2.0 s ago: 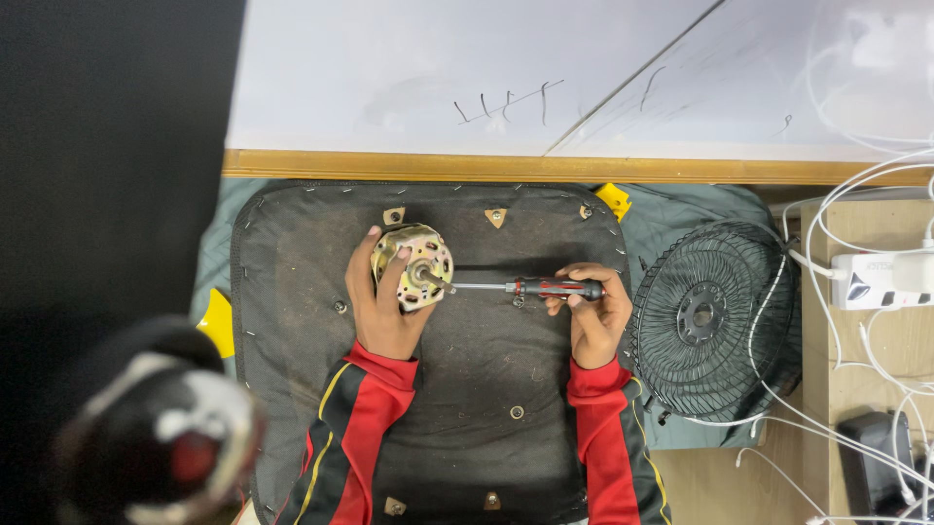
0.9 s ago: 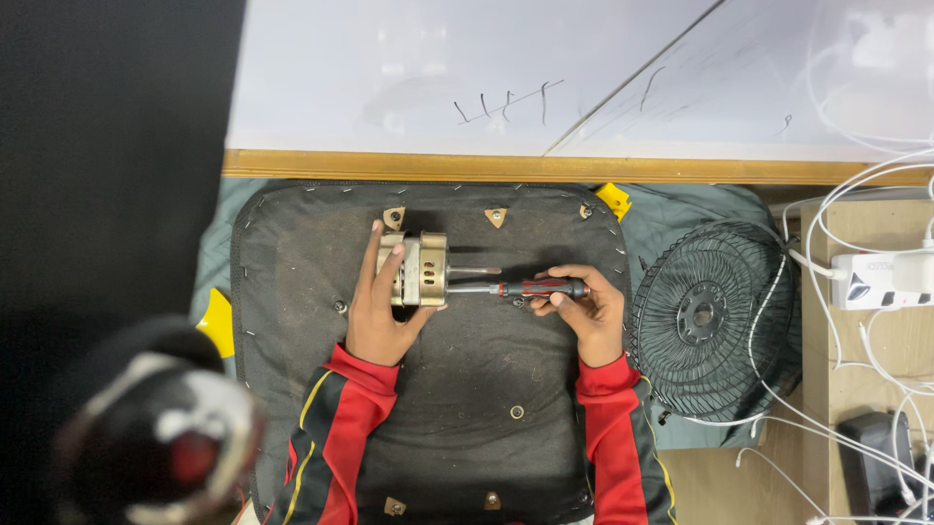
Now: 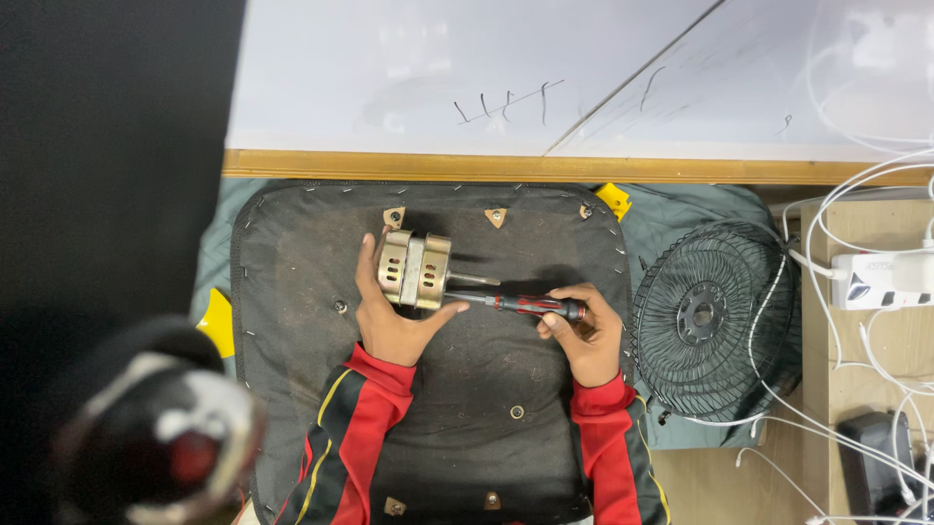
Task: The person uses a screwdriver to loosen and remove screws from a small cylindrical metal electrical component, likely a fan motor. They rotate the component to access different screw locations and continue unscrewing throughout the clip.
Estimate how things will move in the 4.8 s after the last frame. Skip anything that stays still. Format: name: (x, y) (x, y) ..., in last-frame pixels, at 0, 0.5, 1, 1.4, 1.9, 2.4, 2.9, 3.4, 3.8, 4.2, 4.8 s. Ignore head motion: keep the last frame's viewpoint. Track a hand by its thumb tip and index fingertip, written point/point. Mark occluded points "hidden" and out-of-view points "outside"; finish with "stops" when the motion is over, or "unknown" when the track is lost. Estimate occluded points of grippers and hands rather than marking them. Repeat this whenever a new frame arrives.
red and black screwdriver: (518, 303) (515, 309) (515, 309) (515, 310) (515, 312) (513, 313) (514, 313) (514, 312) (516, 314) (578, 317) (536, 314)
left hand: (464, 305)/(367, 240) (450, 291)/(377, 239) (450, 291)/(376, 241) (451, 293)/(375, 241) (451, 293)/(375, 241) (451, 294)/(376, 240) (449, 293)/(372, 244) (448, 293)/(373, 244) (448, 291)/(373, 246) (447, 290)/(373, 245) (463, 295)/(358, 251)
right hand: (548, 316)/(553, 296) (539, 325)/(545, 300) (540, 326)/(562, 294) (536, 327)/(548, 304) (542, 321)/(555, 291) (542, 315)/(559, 288) (543, 315)/(550, 294) (536, 318)/(549, 291) (542, 333)/(562, 296) (610, 309)/(584, 280) (536, 337)/(530, 303)

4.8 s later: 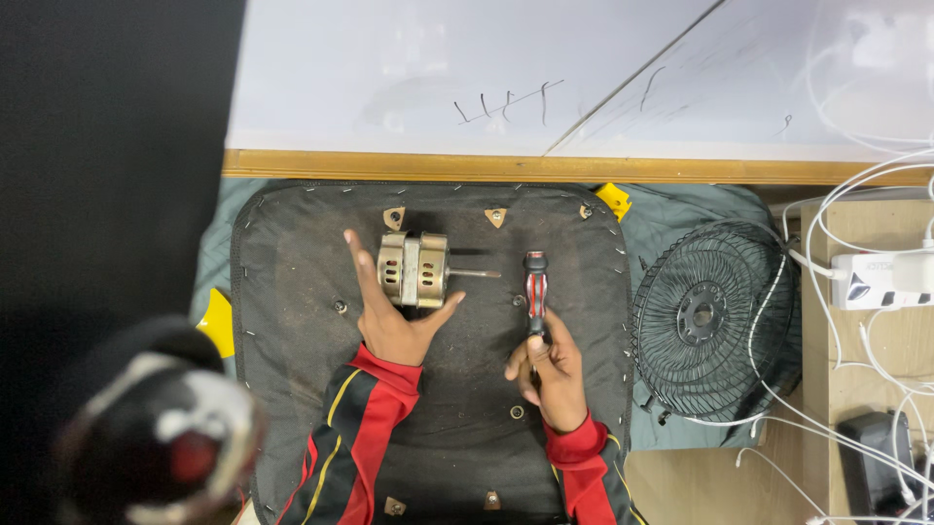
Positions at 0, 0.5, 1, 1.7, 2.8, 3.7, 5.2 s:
red and black screwdriver: (536, 314) (560, 308) (506, 312) (548, 306) (566, 301) (575, 314) (546, 334)
left hand: (462, 295)/(356, 251) (466, 294)/(408, 248) (463, 290)/(408, 248) (461, 290)/(406, 246) (459, 289)/(406, 246) (458, 288)/(404, 245) (442, 294)/(378, 250)
right hand: (536, 336)/(529, 302) (549, 332)/(535, 309) (515, 339)/(495, 328) (536, 332)/(512, 327) (558, 329)/(535, 322) (564, 338)/(542, 335) (516, 362)/(508, 346)

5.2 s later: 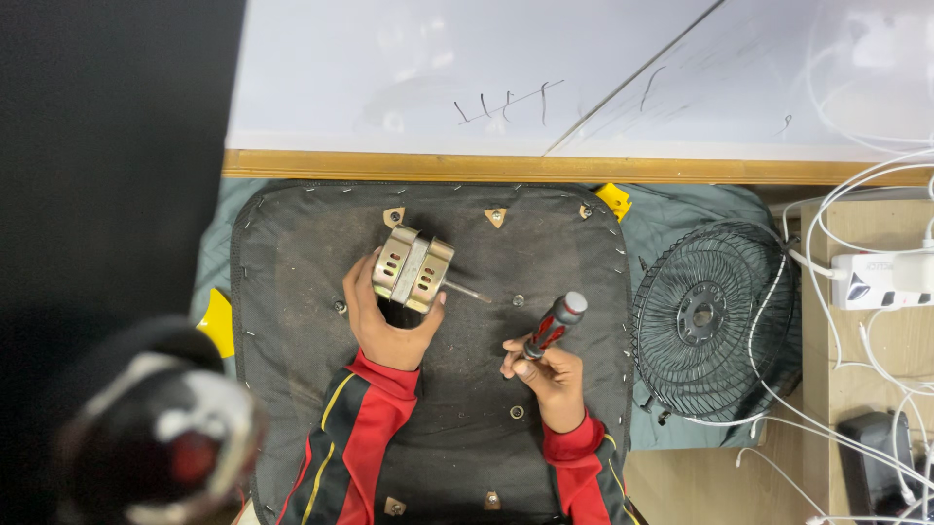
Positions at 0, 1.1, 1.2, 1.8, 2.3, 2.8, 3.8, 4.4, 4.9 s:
red and black screwdriver: (546, 334) (581, 325) (575, 319) (551, 318) (544, 327) (538, 319) (530, 295) (529, 277) (530, 275)
right hand: (515, 362)/(507, 346) (591, 339)/(592, 309) (593, 337)/(598, 309) (601, 330)/(578, 309) (592, 333)/(569, 313) (581, 350)/(568, 317) (573, 305)/(570, 291) (591, 283)/(587, 264) (578, 290)/(603, 246)

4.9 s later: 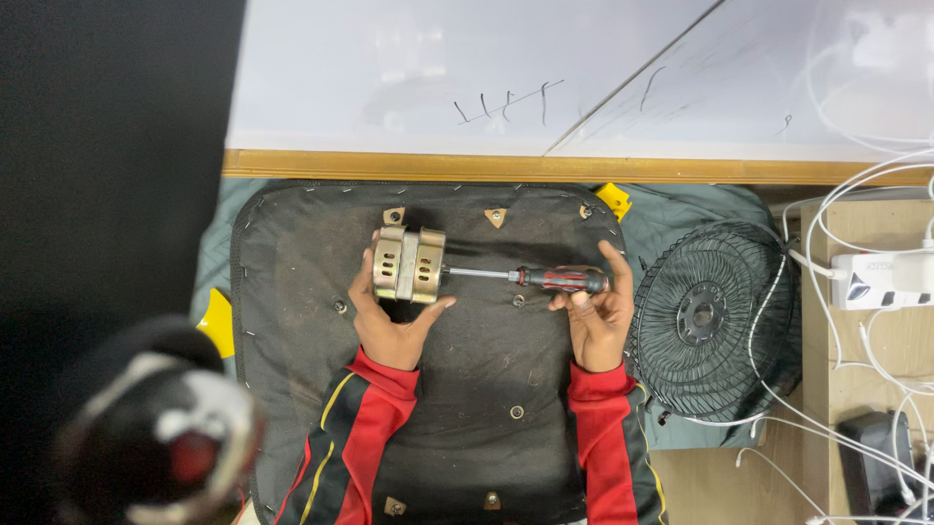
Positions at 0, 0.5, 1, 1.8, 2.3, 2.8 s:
red and black screwdriver: (530, 276) (530, 283) (529, 283) (530, 291) (532, 295) (528, 300)
right hand: (578, 291)/(602, 247) (575, 302)/(584, 276) (574, 302)/(582, 278) (557, 314)/(571, 286) (566, 309)/(571, 294) (568, 321)/(571, 295)

